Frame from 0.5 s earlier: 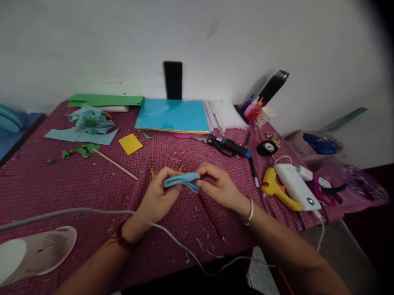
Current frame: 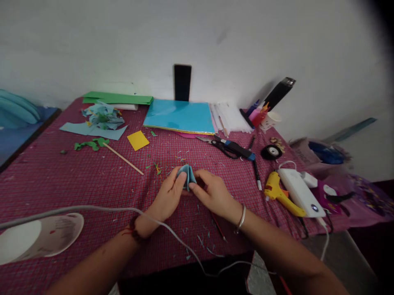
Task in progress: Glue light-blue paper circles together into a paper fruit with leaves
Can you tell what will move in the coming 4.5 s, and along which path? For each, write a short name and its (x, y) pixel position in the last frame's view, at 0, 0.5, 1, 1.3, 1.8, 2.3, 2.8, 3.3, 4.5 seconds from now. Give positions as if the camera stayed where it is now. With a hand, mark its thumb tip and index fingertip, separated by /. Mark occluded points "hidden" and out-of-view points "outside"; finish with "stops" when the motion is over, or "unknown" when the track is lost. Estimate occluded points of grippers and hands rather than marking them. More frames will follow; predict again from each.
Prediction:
stack of light-blue paper circles: (187, 176) (196, 176) (189, 176) (190, 179) (170, 171) stops
folded light-blue paper circle: hidden hidden hidden hidden (208, 161) (198, 183) (190, 174) (197, 197) (208, 189)
red pencil: (216, 224) (216, 224) (216, 224) (216, 224) (216, 224) (216, 224) (216, 224) (216, 224) (264, 187)
left hand: (186, 174)/(191, 173) (181, 166)/(186, 170) (186, 175)/(184, 175) (188, 177)/(188, 175) (172, 165)/(169, 157) (190, 186)/(195, 183) (188, 179)/(184, 168) (195, 193)/(190, 193) (206, 187)/(216, 176)
right hand: (190, 185)/(191, 185) (200, 169)/(208, 176) (204, 166)/(205, 177) (202, 170)/(207, 174) (216, 155)/(220, 162) (200, 174)/(203, 179) (195, 182)/(198, 188) (194, 191)/(198, 192) (243, 180)/(241, 175)

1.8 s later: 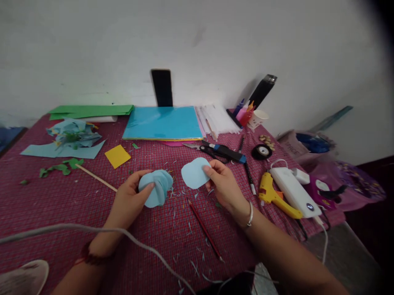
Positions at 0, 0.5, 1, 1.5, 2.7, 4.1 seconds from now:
folded light-blue paper circle: (196, 173) (186, 201) (177, 190) (186, 217) (199, 203) (199, 202)
red pencil: (205, 230) (205, 230) (205, 230) (205, 230) (255, 199) (213, 244)
left hand: (156, 182)/(153, 173) (176, 207)/(181, 202) (173, 198)/(169, 184) (182, 214)/(178, 215) (197, 201)/(207, 187) (186, 225)/(203, 217)
right hand: (203, 166)/(208, 173) (186, 191)/(191, 195) (183, 200)/(187, 205) (182, 211)/(187, 211) (234, 192)/(232, 185) (281, 206)/(271, 185)

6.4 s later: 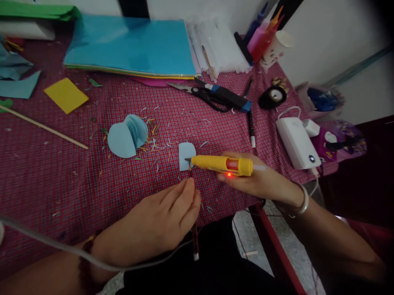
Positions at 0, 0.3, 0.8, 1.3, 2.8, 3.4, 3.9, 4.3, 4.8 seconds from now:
yellow glue gun: (222, 165) (218, 166) (216, 171) (216, 170) (211, 150) (210, 144) (212, 151) (216, 162) (218, 171)
red pencil: (194, 215) (192, 215) (189, 210) stops
right hand: (217, 177)/(217, 171) (215, 180)/(217, 175) (214, 184)/(219, 179) (213, 182)/(220, 178) (210, 163)/(213, 165) (208, 159)/(209, 158) (210, 164)/(211, 162) (213, 174)/(218, 174) (216, 182)/(221, 182)

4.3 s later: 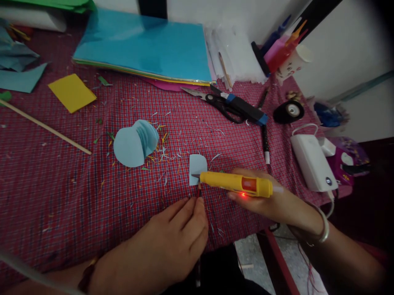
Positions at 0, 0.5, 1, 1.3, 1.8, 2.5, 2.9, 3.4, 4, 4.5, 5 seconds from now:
yellow glue gun: (236, 184) (238, 193) (233, 174) (232, 168) (231, 164) (241, 169) (244, 172) (236, 167) (232, 164) (245, 171) (247, 179)
left hand: (198, 240)/(206, 221) (197, 241)/(207, 219) (196, 241)/(206, 220) (196, 240)/(205, 219) (195, 240)/(205, 219) (191, 241)/(205, 220) (189, 239)/(205, 220) (193, 237)/(205, 219) (194, 238)/(204, 220) (188, 236)/(204, 220) (187, 237)/(205, 220)
right hand: (227, 192)/(231, 192) (229, 201)/(234, 202) (224, 183)/(227, 183) (223, 178)/(222, 176) (223, 175)/(222, 171) (231, 178)/(229, 175) (233, 182)/(235, 180) (228, 176)/(228, 175) (225, 174)/(224, 172) (234, 180)/(232, 176) (237, 187)/(242, 188)

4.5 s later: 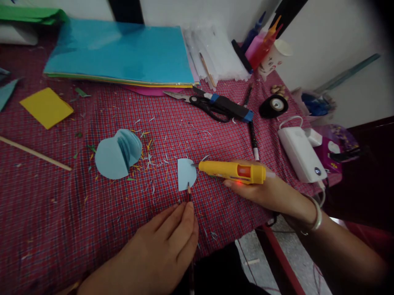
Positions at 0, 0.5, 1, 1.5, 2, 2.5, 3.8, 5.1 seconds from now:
yellow glue gun: (233, 171) (236, 178) (239, 186) (237, 187) (237, 186) (236, 191) (234, 195) (234, 190)
red pencil: (190, 238) (190, 238) (190, 238) (191, 238) (161, 232) (136, 178) (136, 182) (136, 184)
left hand: (180, 244)/(196, 225) (179, 245)/(197, 225) (181, 247)/(197, 225) (182, 249)/(197, 225) (155, 230)/(181, 211) (163, 180)/(176, 174) (163, 182)/(175, 175) (161, 184)/(174, 173)
right hand: (223, 181)/(222, 176) (227, 188)/(232, 188) (231, 194)/(239, 197) (228, 195)/(237, 197) (228, 194)/(237, 195) (225, 198)/(234, 197) (224, 202)/(234, 203) (225, 198)/(234, 198)

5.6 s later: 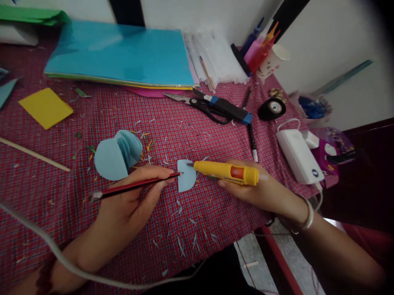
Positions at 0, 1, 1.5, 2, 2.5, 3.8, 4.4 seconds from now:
folded light-blue paper circle: hidden hidden hidden hidden hidden (190, 161) (199, 164)
yellow glue gun: (226, 171) (244, 177) hidden hidden hidden hidden hidden
red pencil: (137, 185) (139, 205) (76, 264) (31, 203) stops
left hand: (162, 183)/(173, 174) (163, 194)/(172, 184) (58, 265)/(99, 227) (103, 192)/(102, 196) (119, 173)/(125, 172) (184, 192)/(187, 190) (167, 183)/(171, 184)
right hand: (219, 181)/(225, 181) (244, 188)/(239, 171) (215, 178)/(210, 176) (142, 149)/(142, 145) (132, 162)/(123, 159) (195, 153)/(205, 162) (193, 150)/(205, 160)

